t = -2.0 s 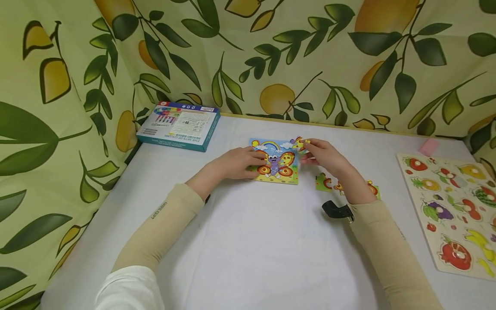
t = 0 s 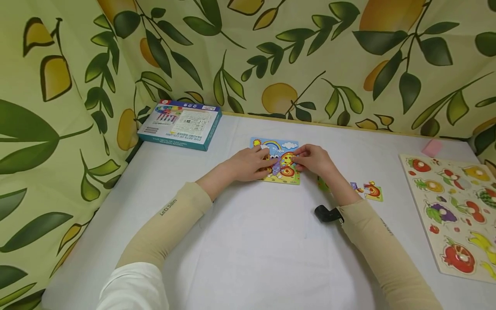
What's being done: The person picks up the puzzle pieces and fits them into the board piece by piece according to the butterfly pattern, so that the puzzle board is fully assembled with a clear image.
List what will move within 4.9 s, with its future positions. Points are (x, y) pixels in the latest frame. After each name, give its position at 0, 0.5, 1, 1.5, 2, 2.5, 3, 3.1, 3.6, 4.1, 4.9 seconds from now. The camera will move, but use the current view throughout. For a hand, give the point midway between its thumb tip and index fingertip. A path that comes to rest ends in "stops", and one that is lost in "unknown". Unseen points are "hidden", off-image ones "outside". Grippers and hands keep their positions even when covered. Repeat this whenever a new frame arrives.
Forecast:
green corner puzzle piece: (322, 185) (322, 185) (322, 185) (322, 185) (322, 185) (326, 183) (312, 178) (300, 172) (262, 170) stops
left hand: (277, 167) (277, 168) (277, 168) (277, 168) (265, 166) (254, 180) (253, 181) unknown
right hand: (297, 157) (297, 156) (298, 159) (298, 158) (328, 168) (332, 186) (317, 173) (307, 167) (274, 164) (266, 163) (264, 165)

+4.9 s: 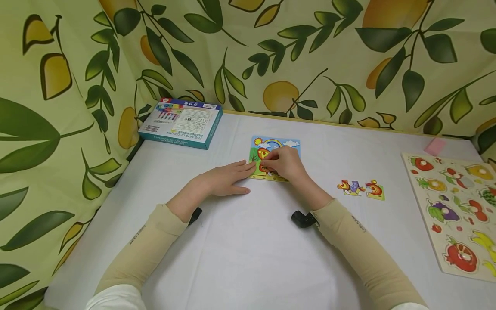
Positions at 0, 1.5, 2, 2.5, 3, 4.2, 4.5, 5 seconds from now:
purple butterfly-body puzzle piece: (353, 187) (353, 187) (353, 187) (353, 187) (354, 187) (276, 169) stops
right hand: (265, 164) (267, 168) (268, 176) (285, 176) (356, 188) (282, 164) (278, 163) (276, 164)

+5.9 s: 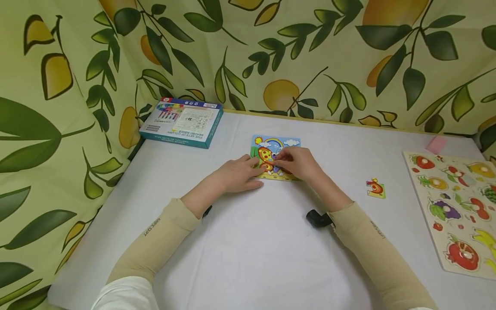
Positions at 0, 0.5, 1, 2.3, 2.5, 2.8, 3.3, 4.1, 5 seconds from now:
orange lower-wing corner puzzle piece: (376, 189) (376, 189) (376, 189) (376, 189) (376, 189) (376, 189) (377, 187) (294, 170) (291, 170)
left hand: (267, 179) (267, 179) (267, 178) (270, 181) (271, 182) (271, 183) (271, 183) (273, 181) (284, 187)
right hand: (279, 163) (285, 164) (285, 162) (290, 164) (320, 160) (375, 180) (382, 191) (304, 164) (297, 165)

